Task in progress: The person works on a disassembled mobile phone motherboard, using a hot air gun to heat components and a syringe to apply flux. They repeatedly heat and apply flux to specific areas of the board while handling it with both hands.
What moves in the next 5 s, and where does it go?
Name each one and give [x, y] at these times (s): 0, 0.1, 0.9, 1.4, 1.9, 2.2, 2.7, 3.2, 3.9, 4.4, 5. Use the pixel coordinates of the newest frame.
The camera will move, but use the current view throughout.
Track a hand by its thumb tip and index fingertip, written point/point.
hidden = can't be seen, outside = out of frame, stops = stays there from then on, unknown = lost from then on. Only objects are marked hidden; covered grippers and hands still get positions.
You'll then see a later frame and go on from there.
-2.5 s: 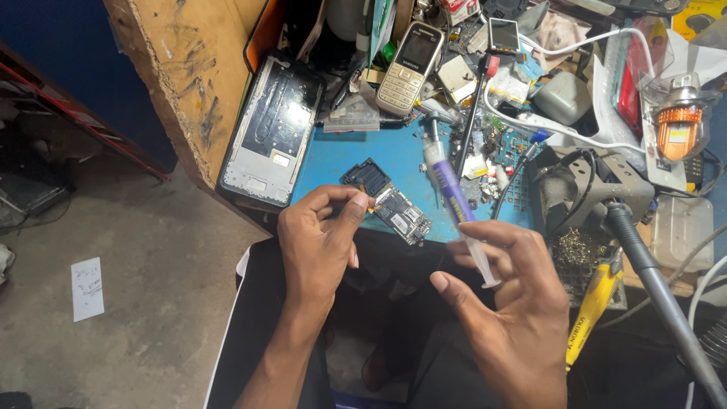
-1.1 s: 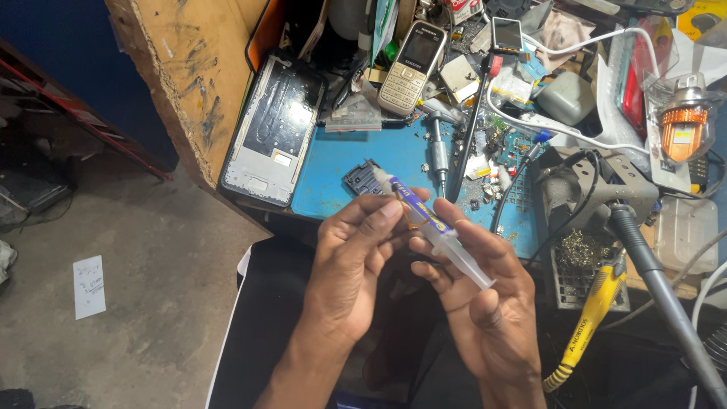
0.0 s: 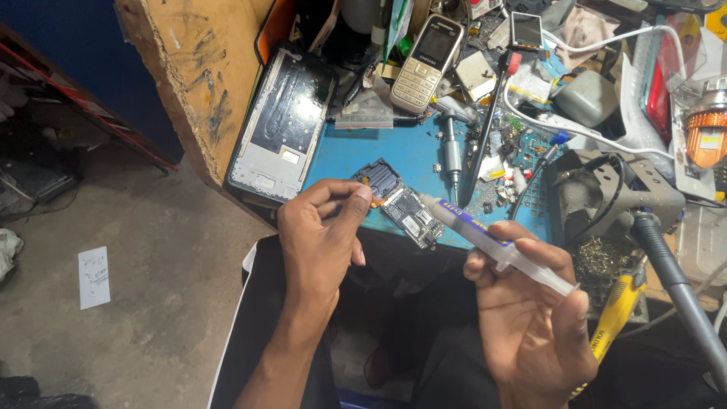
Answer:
flux syringe with purple label: [488, 242] [482, 246] [478, 251] [501, 197] [500, 182] stops
gray hot air gun wand: [671, 276] [671, 276] [671, 276] [671, 276] [671, 276] [671, 276] [671, 276] [671, 276] [698, 280] [582, 238] [498, 237]
small orange flex cable: [373, 199] [372, 199] [375, 206] [375, 204] [376, 204] [375, 205] [377, 204] [377, 205] [380, 209] [392, 217] [400, 228]
left hand: [366, 190]/[369, 190] [365, 190]/[368, 193] [372, 196]/[375, 202] [371, 196]/[373, 204] [371, 195]/[375, 203] [371, 196]/[374, 204] [373, 195]/[376, 202] [374, 197]/[376, 204] [377, 200]/[379, 207] [390, 212]/[390, 214] [400, 237]/[393, 239]
right hand: [588, 303]/[522, 253] [578, 304]/[512, 258] [552, 310]/[495, 261] [461, 263]/[479, 212] [463, 254]/[460, 212] [472, 253]/[477, 216] [565, 315]/[583, 284] [611, 316]/[636, 285] [688, 308]/outside [553, 233]/[577, 215] [461, 223]/[471, 214]

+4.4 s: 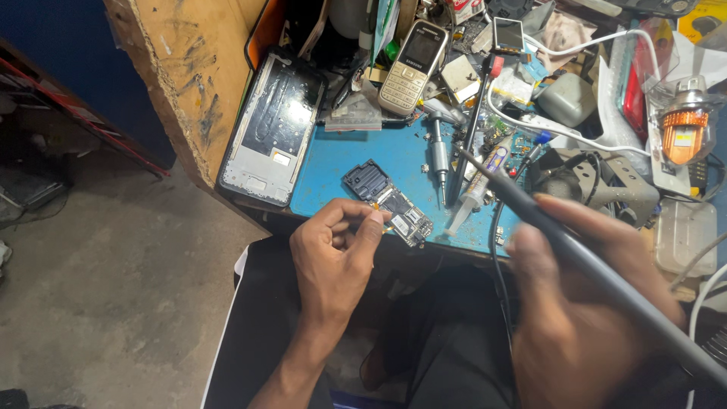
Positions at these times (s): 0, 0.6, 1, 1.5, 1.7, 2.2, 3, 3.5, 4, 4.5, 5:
gray hot air gun wand: [557, 233] [481, 234] [477, 236] [474, 230] [478, 230] [476, 233] [474, 234] [474, 233] [475, 233] stops
left hand: [379, 213]/[379, 215] [389, 237]/[382, 240] stops
right hand: [532, 230]/[555, 212] [447, 222]/[457, 213] [439, 222]/[449, 213] stops

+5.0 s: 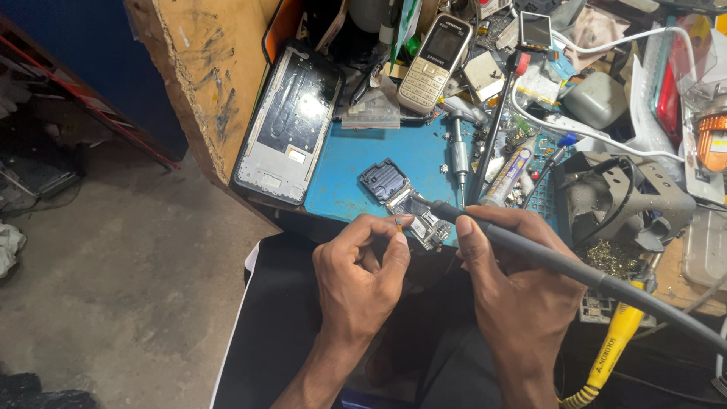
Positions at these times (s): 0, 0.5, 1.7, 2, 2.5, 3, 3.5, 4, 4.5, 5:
gray hot air gun wand: [505, 239] [507, 238] [499, 242] [498, 243] [514, 196] [506, 195] [507, 196] [506, 198] [512, 198] [512, 197]
right hand: [460, 222]/[471, 215] [461, 222]/[472, 213] [459, 222]/[472, 213] [456, 222]/[469, 215] [464, 187]/[477, 186] stops

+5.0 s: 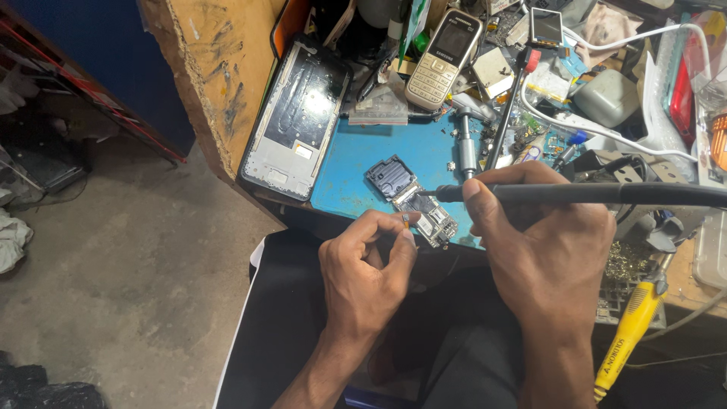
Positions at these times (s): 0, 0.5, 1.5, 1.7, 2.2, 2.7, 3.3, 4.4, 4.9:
gray hot air gun wand: [521, 194] [520, 195] [519, 195] [519, 197] [515, 200] [516, 200] [520, 196] [651, 267] outside
right hand: [469, 187]/[480, 184] [469, 185]/[482, 184] [470, 185]/[481, 185] [468, 189]/[479, 187] [465, 192]/[474, 189] [468, 193]/[477, 190] [471, 188]/[480, 185] [681, 295]/[680, 271] outside

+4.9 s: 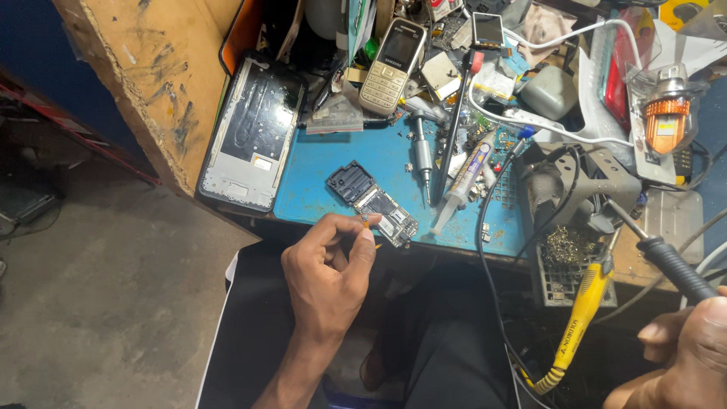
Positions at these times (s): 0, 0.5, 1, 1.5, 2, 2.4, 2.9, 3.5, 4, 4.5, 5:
flux syringe with purple label: [463, 185] [463, 185] [463, 185] [463, 185] [463, 185] [463, 185] [463, 185] [472, 188] [421, 252] [412, 265] [465, 275]
gray hot air gun wand: [679, 274] [660, 268] [638, 265] [632, 263] stops
small orange flex cable: [368, 227] [371, 226] [372, 223] [376, 229] [380, 235] [385, 238] [370, 230] [372, 229] [377, 253] [384, 247] [392, 242]
left hand: [367, 234]/[364, 238] [371, 231]/[368, 236] [372, 229]/[371, 230] [371, 222]/[373, 222] [372, 226]/[374, 223] [373, 230]/[376, 225] [362, 224]/[364, 226] [362, 223]/[365, 226] [365, 249]/[379, 244] [369, 245]/[384, 242] [375, 244]/[385, 239]
right hand: [701, 310]/[712, 297] [654, 272]/[674, 267] [617, 270]/[663, 266] [564, 352]/[567, 347] [406, 234]/[412, 220] [398, 238]/[399, 235] [445, 228]/[460, 189] [431, 246]/[448, 198] [432, 344]/[431, 270] [449, 353]/[428, 248] [466, 312]/[459, 254]

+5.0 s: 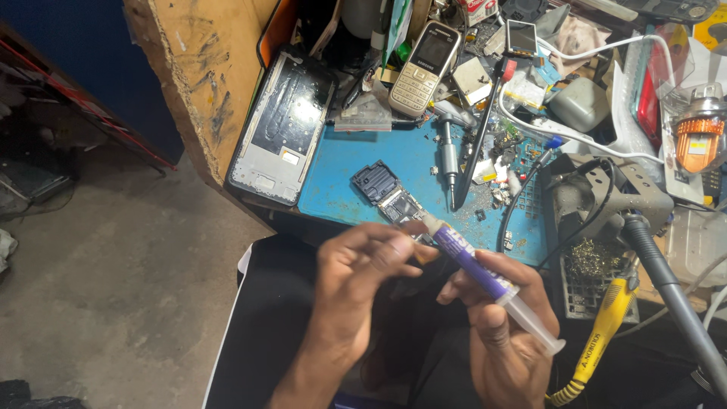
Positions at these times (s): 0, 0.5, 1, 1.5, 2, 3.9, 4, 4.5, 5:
flux syringe with purple label: [486, 278] [475, 287] [481, 283] [522, 263] [488, 186] [471, 227] stops
small orange flex cable: [416, 242] [396, 230] [320, 195] [332, 198] [388, 227] stops
left hand: [400, 242]/[408, 239] [379, 226]/[387, 221] [316, 206]/[327, 202] [316, 202]/[323, 204] [376, 220]/[378, 220] stops
right hand: [490, 314]/[481, 258] [482, 322]/[469, 268] [488, 319]/[474, 263] [540, 295]/[514, 244] [572, 217]/[496, 165] [585, 235]/[478, 251] [585, 236]/[478, 252] [579, 236]/[478, 253] [578, 237]/[477, 256]

